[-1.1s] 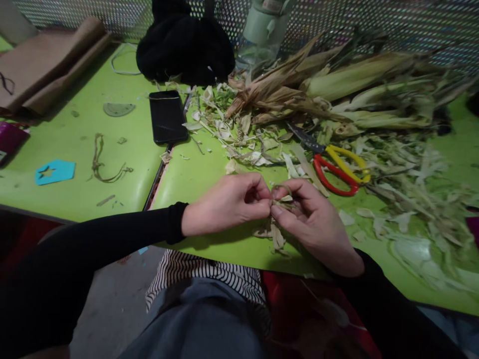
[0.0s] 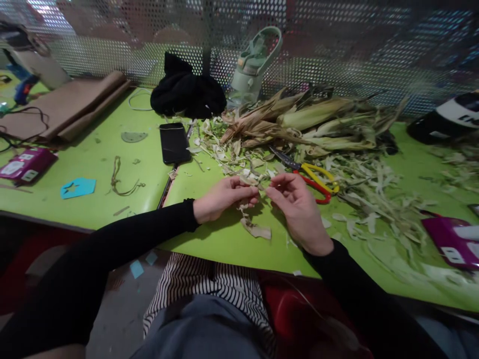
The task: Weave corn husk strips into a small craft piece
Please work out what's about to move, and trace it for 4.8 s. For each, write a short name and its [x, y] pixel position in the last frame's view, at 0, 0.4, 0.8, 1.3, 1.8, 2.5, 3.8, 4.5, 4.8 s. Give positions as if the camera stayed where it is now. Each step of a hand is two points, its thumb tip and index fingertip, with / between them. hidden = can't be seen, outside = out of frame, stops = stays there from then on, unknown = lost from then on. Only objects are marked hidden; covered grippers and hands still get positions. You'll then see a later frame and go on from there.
scissors with red and yellow handles: [299, 171] [299, 171] [296, 166] [297, 168] [316, 152] [270, 181] [272, 187] stops
small woven corn husk piece: [253, 197] [247, 192] [244, 187] [244, 186] [243, 180] [230, 163] [231, 157] [233, 158] [234, 159]
left hand: [259, 190]/[258, 192] [258, 185]/[255, 189] [257, 176]/[252, 180] [252, 175]/[248, 178] [249, 169]/[245, 171] [237, 158]/[232, 157] [236, 157]/[228, 155] [238, 158]/[230, 156] [241, 159]/[232, 158]
right hand: [263, 187]/[269, 183] [302, 189]/[305, 186] [305, 195]/[311, 190] [311, 185]/[317, 181] [314, 172]/[327, 173] [275, 192]/[271, 203] [281, 201]/[271, 208] [281, 196]/[272, 207] [277, 196]/[275, 211]

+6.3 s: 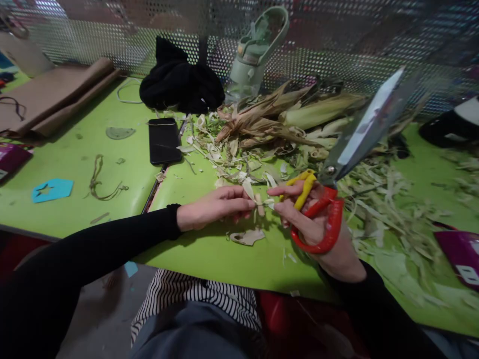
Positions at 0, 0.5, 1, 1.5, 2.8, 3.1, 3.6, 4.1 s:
scissors with red and yellow handles: [328, 179] [299, 182] [303, 179] [298, 185] [278, 200] stops
small woven corn husk piece: [259, 203] [260, 205] [258, 201] [246, 182] [235, 166] stops
left hand: [260, 203]/[249, 211] [265, 207]/[254, 213] [261, 201]/[251, 209] [253, 189]/[247, 191] [241, 171]/[238, 172] stops
right hand: [272, 200]/[273, 195] [266, 202]/[278, 198] [265, 203]/[275, 196] [278, 203]/[285, 196] [267, 218]/[275, 212] [266, 219]/[272, 209] [266, 219]/[272, 213] [268, 220]/[274, 216]

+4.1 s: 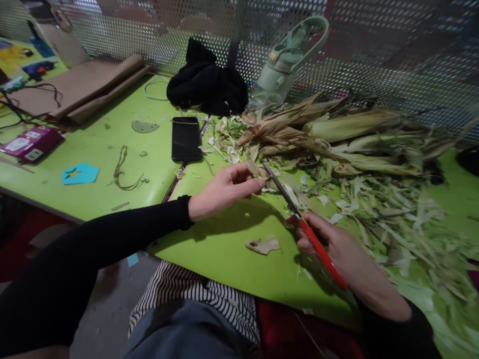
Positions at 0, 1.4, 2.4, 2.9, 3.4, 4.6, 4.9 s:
small woven corn husk piece: [258, 175] [258, 169] [260, 178] [260, 178] [265, 183] [262, 173] [254, 167]
left hand: [268, 181]/[262, 182] [264, 173]/[260, 174] [258, 164]/[254, 162] [258, 164]/[252, 163] [263, 174]/[260, 170] [262, 170]/[262, 172] [262, 174]/[253, 160]
right hand: [286, 232]/[291, 229] [292, 222]/[302, 213] [290, 221]/[302, 214] [280, 222]/[292, 218] [284, 223]/[289, 218] [289, 223]/[300, 219] [289, 228]/[299, 221]

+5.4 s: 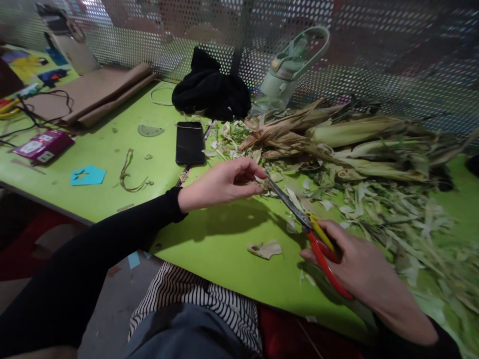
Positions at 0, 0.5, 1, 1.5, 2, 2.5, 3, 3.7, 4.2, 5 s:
scissors with red and yellow handles: [308, 225] [308, 227] [313, 228] [322, 231] [322, 217] [306, 220] [314, 215] [299, 217] [298, 218] [307, 206]
left hand: [262, 188]/[262, 179] [256, 193]/[252, 190] [256, 195]/[253, 192] [258, 195]/[253, 189] [259, 176]/[262, 172] [261, 171]/[256, 170] [260, 169]/[257, 167] [262, 176]/[259, 171] [262, 178]/[259, 173] [268, 179]/[260, 168]
right hand: [295, 239]/[305, 230] [301, 248]/[310, 228] [307, 248]/[319, 231] [316, 245]/[316, 236] [306, 226]/[318, 231] [291, 235]/[303, 224] [290, 226]/[299, 220] [282, 229]/[292, 221] [283, 229]/[290, 224] [296, 220]/[305, 223]

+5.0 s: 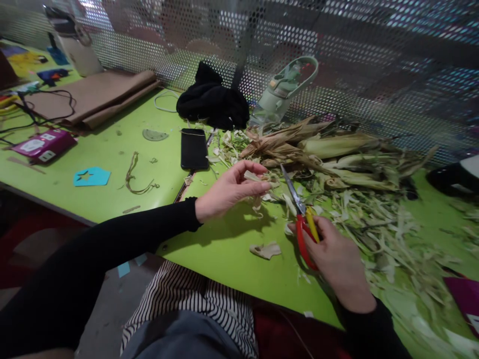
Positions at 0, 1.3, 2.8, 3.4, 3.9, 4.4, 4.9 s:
scissors with red and yellow handles: [302, 211] [292, 205] stops
small woven corn husk piece: [258, 189] [272, 226] [274, 225] [280, 223] [274, 228] [277, 232] [280, 233]
left hand: [271, 185]/[263, 175] [276, 212]/[272, 208] [275, 208]/[262, 215] [277, 202]/[268, 210] [283, 228]/[271, 222] [282, 226]/[272, 221] [287, 218]/[259, 221]
right hand: [293, 224]/[300, 226] [278, 215]/[281, 216] [281, 215]/[280, 223] [287, 215]/[285, 222] [276, 224]/[280, 239] [282, 220]/[292, 244] [286, 220]/[284, 242]

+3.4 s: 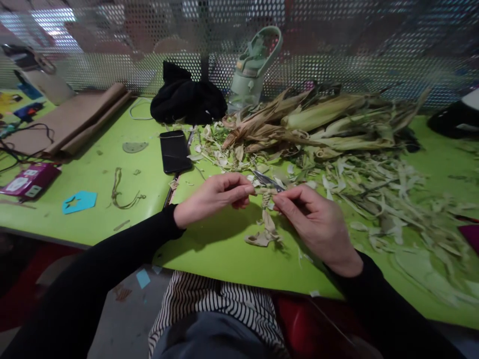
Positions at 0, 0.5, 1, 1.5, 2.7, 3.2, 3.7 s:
scissors with red and yellow handles: [278, 187] [278, 187] [278, 187] [278, 187] [278, 187] [288, 195] [296, 190]
small woven corn husk piece: [266, 207] [261, 214] [265, 217] [266, 218] [260, 198] [250, 181] [242, 183]
left hand: [258, 188]/[252, 197] [268, 212]/[258, 209] [266, 210]/[258, 207] [267, 201]/[242, 210] [260, 194]/[252, 188] [252, 180]/[248, 183] [244, 185]/[243, 188]
right hand: [273, 198]/[274, 205] [263, 209]/[271, 224] [268, 204]/[283, 226] [269, 203]/[275, 225] [276, 189]/[273, 195] [304, 215]/[307, 213] [293, 210]/[295, 195]

